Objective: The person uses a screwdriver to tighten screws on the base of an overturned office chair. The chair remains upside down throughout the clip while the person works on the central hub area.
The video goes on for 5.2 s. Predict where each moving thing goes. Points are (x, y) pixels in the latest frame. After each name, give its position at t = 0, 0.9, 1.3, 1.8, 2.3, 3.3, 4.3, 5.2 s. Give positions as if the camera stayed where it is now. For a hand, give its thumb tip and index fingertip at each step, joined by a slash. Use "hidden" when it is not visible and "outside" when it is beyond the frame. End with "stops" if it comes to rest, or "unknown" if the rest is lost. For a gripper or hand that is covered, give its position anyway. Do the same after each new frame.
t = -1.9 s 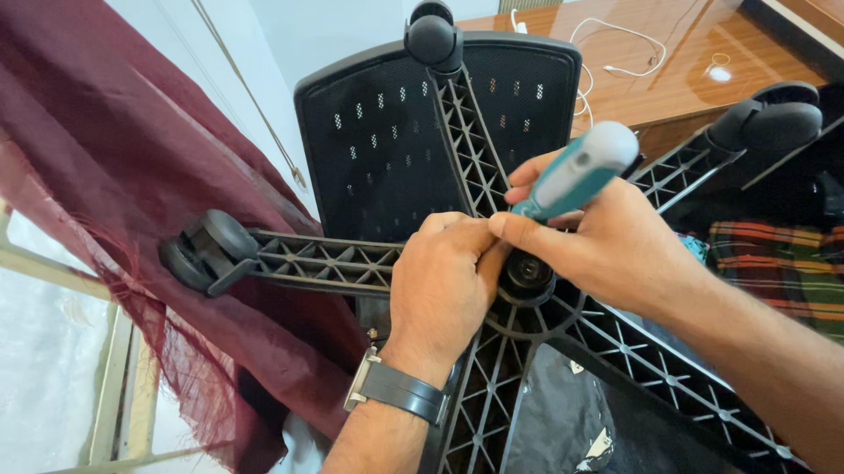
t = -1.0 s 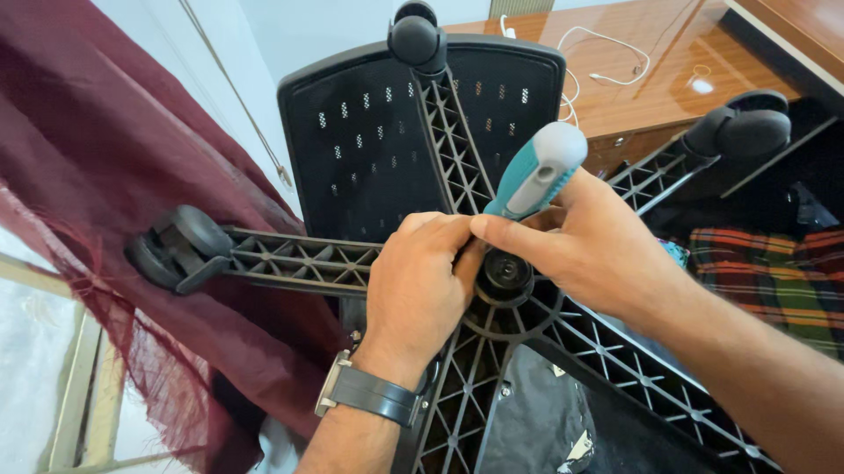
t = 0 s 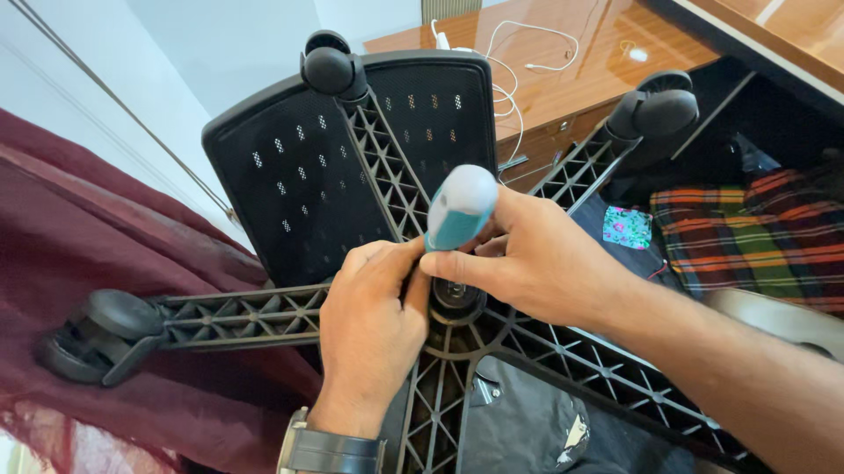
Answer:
teal and gray screwdriver: (454, 219) (471, 216) (468, 208) (466, 211) (462, 228) (408, 224) (418, 215) (419, 215)
left hand: (426, 268)/(430, 240) (432, 261)/(426, 251) (428, 262)/(430, 245) (426, 260)/(431, 244) (417, 256)/(420, 243) (384, 281)/(384, 259) (392, 276)/(380, 253) (396, 289)/(392, 264)
right hand: (439, 266)/(447, 242) (441, 266)/(432, 232) (436, 253)/(428, 215) (437, 257)/(425, 201) (434, 269)/(429, 243) (384, 285)/(369, 247) (390, 274)/(403, 245) (384, 276)/(398, 252)

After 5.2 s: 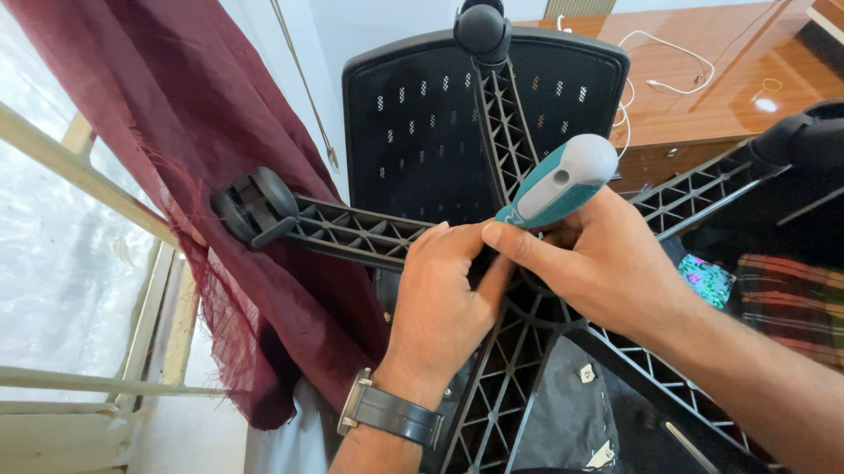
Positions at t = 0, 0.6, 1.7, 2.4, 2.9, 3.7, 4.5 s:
left hand: (507, 254)/(509, 230) (496, 243)/(500, 228) (504, 252)/(503, 227) (498, 242)/(497, 228) (498, 239)/(498, 227) (508, 253)/(504, 225) (503, 260)/(498, 232)
right hand: (498, 239)/(509, 223) (496, 236)/(496, 212) (515, 241)/(509, 208) (510, 235)/(506, 201) (500, 234)/(507, 213) (512, 243)/(506, 198) (519, 251)/(517, 214)

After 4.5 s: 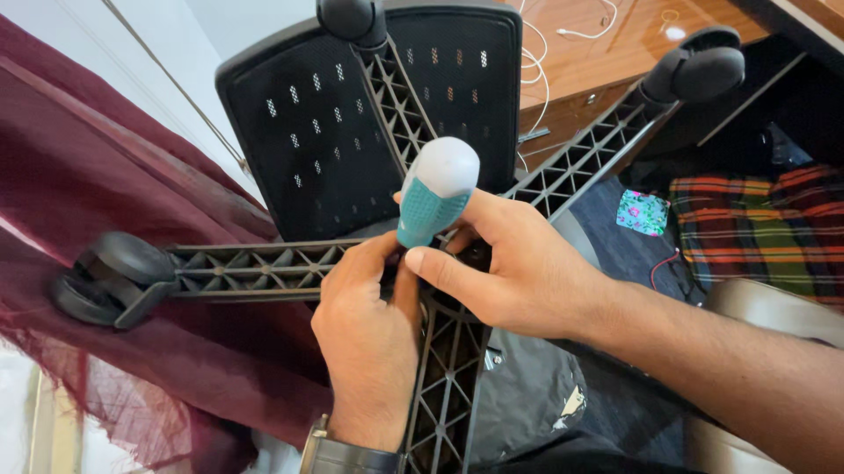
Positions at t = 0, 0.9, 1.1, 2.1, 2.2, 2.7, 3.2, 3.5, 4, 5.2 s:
teal and gray screwdriver: (429, 204) (429, 198) (430, 197) (433, 195) (433, 199) (430, 199) (414, 197) (426, 194) (417, 196) (494, 119)
left hand: (410, 260)/(399, 233) (411, 256)/(402, 237) (412, 254)/(401, 236) (414, 252)/(411, 233) (418, 254)/(408, 235) (415, 259)/(404, 234) (406, 257)/(409, 233) (410, 257)/(403, 234) (405, 255)/(403, 232) (406, 256)/(401, 208)
right hand: (406, 259)/(404, 217) (409, 250)/(410, 218) (408, 250)/(415, 221) (405, 246)/(413, 210) (406, 253)/(424, 227) (406, 255)/(413, 214) (403, 261)/(405, 219) (406, 255)/(411, 205) (409, 255)/(409, 222) (462, 183)/(454, 148)

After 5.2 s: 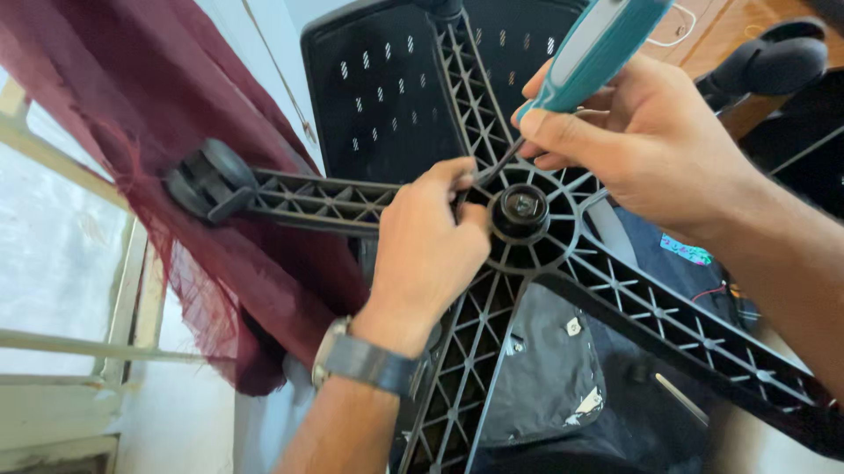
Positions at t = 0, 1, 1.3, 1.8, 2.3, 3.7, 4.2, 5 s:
teal and gray screwdriver: (576, 68) (524, 151) (517, 169) (551, 130) (531, 136) (557, 68) (538, 86) (523, 93)
left hand: (469, 202)/(469, 160) (496, 195)/(484, 181) (498, 217)/(490, 195) (503, 274)/(481, 218) (519, 229)/(488, 212) (499, 137)/(515, 91) (504, 150)/(500, 106) (491, 141)/(495, 100)
right hand: (538, 127)/(532, 98) (508, 195)/(494, 164) (498, 204)/(478, 160) (517, 195)/(502, 176) (510, 207)/(501, 190) (521, 105)/(538, 66) (503, 116)/(515, 90) (499, 119)/(508, 90)

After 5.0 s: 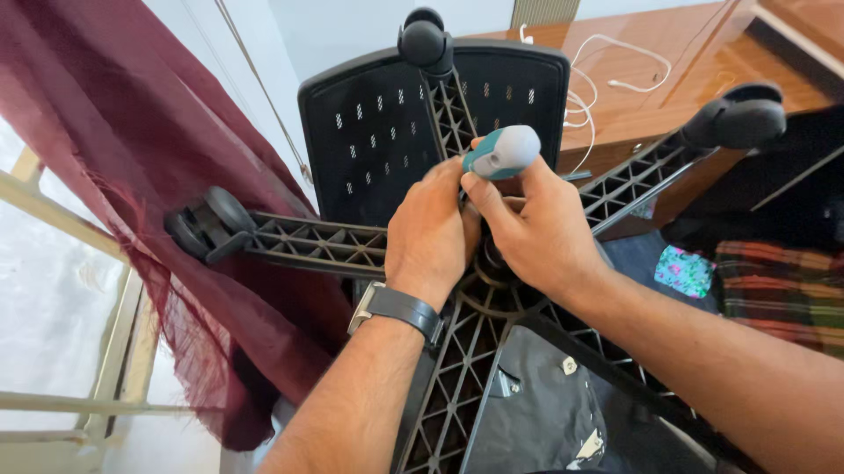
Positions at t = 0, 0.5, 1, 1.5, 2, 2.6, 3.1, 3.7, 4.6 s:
teal and gray screwdriver: (494, 157) (502, 161) (490, 159) (504, 167) (503, 168) (499, 164) (485, 182) (470, 145) (496, 163)
left hand: (469, 198)/(472, 159) (458, 186)/(469, 174) (459, 181)/(470, 174) (468, 185)/(477, 175) (466, 181)/(476, 178) (467, 185)/(473, 168) (468, 159)/(475, 141) (470, 179)/(461, 172) (471, 182)/(474, 161)
right hand: (472, 182)/(481, 153) (455, 182)/(474, 168) (464, 182)/(481, 133) (474, 192)/(484, 157) (472, 190)/(485, 159) (467, 184)/(487, 168) (466, 192)/(468, 146) (458, 177)/(449, 136) (452, 177)/(494, 154)

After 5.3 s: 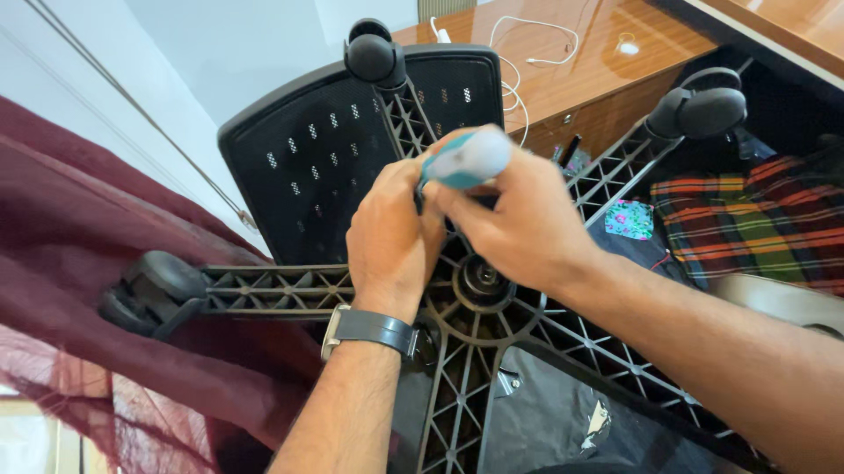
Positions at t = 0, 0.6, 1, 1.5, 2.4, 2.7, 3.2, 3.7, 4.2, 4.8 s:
teal and gray screwdriver: (458, 162) (527, 114) (485, 172) (489, 186) (488, 187) (487, 187) (483, 185) (473, 193) (494, 187) (489, 189)
left hand: (440, 186)/(432, 161) (455, 201)/(419, 162) (458, 197)/(452, 190) (457, 201)/(456, 188) (455, 205)/(459, 186) (454, 203)/(458, 190) (453, 198)/(453, 172) (450, 205)/(452, 171) (456, 197)/(468, 173) (456, 195)/(453, 175)
right hand: (431, 190)/(433, 159) (486, 149)/(494, 139) (460, 209)/(452, 170) (463, 210)/(464, 161) (461, 211)/(477, 169) (465, 213)/(470, 171) (465, 212)/(469, 160) (458, 219)/(458, 162) (454, 210)/(483, 161) (469, 211)/(466, 164)

